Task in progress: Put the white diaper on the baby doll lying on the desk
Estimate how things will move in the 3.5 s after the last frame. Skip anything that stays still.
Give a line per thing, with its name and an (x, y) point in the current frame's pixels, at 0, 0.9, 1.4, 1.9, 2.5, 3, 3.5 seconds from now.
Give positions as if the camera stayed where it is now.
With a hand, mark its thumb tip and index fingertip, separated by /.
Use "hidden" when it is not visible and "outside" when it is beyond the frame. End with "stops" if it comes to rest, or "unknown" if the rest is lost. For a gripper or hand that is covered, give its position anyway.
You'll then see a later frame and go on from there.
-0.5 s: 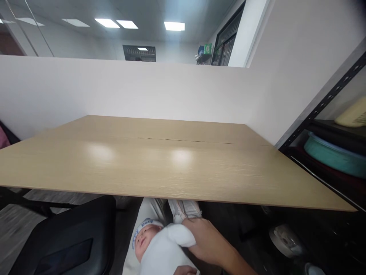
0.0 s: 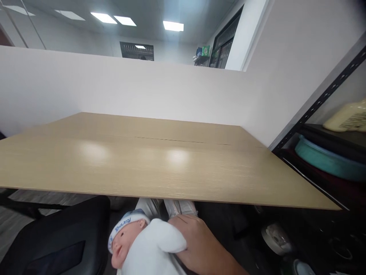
baby doll in white outfit: (152, 260) (188, 208) (181, 177) (174, 151) (174, 142) (174, 139) (173, 139)
left hand: (164, 220)/(158, 193) (160, 197)/(161, 182) (159, 171)/(159, 164) (159, 147)/(156, 144) (158, 142)/(156, 138) (154, 141)/(153, 136) (151, 141)/(150, 137)

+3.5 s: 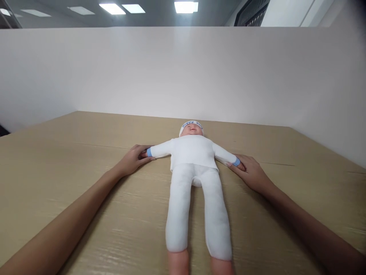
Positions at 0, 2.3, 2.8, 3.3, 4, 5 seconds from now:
baby doll in white outfit: (193, 157) (197, 164) (197, 164) (197, 164) (197, 164) (203, 152)

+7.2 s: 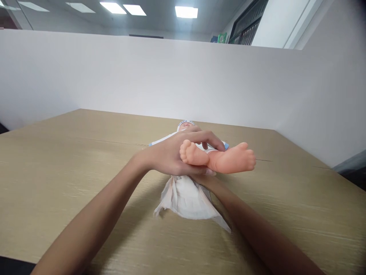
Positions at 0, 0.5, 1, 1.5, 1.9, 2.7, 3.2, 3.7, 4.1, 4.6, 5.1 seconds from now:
baby doll in white outfit: (193, 147) (190, 144) (190, 154) (189, 154) (190, 154) stops
white diaper with orange print: hidden hidden (191, 194) (191, 194) (191, 194) (192, 172) (188, 157) (187, 158) (187, 158) (186, 160) (185, 168)
left hand: (212, 174)/(222, 159) (213, 187)/(221, 169) (172, 210)/(181, 187) (160, 206)/(178, 196) (161, 201)/(180, 198) (180, 159)/(173, 168) (183, 135)/(180, 144) (181, 136)/(180, 146) (178, 137)/(179, 147) (179, 139)/(181, 148) (177, 144)/(178, 154)

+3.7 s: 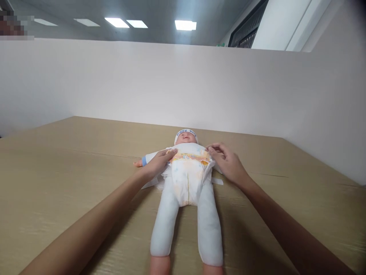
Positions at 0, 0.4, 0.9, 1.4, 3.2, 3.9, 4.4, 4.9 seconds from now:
white diaper with orange print: (188, 176) (187, 177) (186, 180) (185, 191) (185, 196) stops
left hand: (180, 150)/(179, 161) (177, 151)/(178, 161) (177, 153)/(180, 162) (174, 159)/(176, 171) (214, 192)/(211, 170) (218, 189)/(212, 168) (216, 189)/(214, 158) (215, 188)/(213, 158)
right hand: (210, 148)/(207, 150) (211, 162)/(201, 150) (198, 170)/(191, 155) (212, 184)/(207, 169) (203, 170)/(211, 180) (205, 167)/(209, 177) (205, 170)/(210, 176) unknown

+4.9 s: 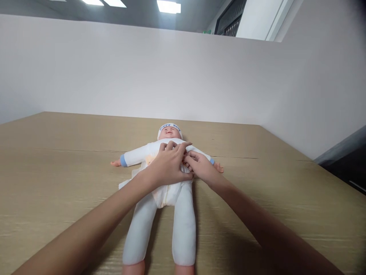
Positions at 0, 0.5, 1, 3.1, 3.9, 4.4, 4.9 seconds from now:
white diaper with orange print: (166, 183) (165, 184) (166, 184) (161, 189) (162, 181) stops
left hand: (192, 173)/(191, 147) (193, 174)/(191, 148) (182, 166)/(184, 142) (127, 165)/(119, 180) (132, 159)/(126, 174) (129, 164)/(120, 178) (129, 166)/(122, 178)

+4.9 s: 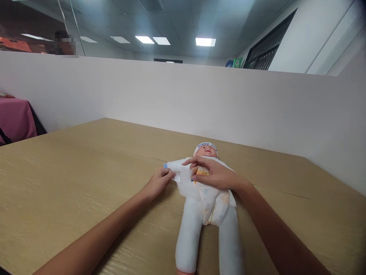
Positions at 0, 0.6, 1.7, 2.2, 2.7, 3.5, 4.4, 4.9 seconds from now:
white diaper with orange print: (208, 196) (209, 197) (208, 201) (208, 202) (209, 201) (211, 196) (216, 193) (211, 194)
left hand: (177, 173)/(168, 182) (177, 172)/(169, 182) (175, 170)/(166, 180) (176, 170)/(168, 180) (191, 165)/(181, 175) (208, 170)/(206, 176) (210, 223)/(210, 225) (212, 222)/(196, 220)
right hand: (194, 178)/(184, 166) (194, 171)/(190, 162) (191, 183)/(191, 191) (190, 183)/(191, 191) (191, 178)/(194, 187) (208, 168)/(215, 177) (225, 236)/(218, 237) (222, 226)/(223, 230)

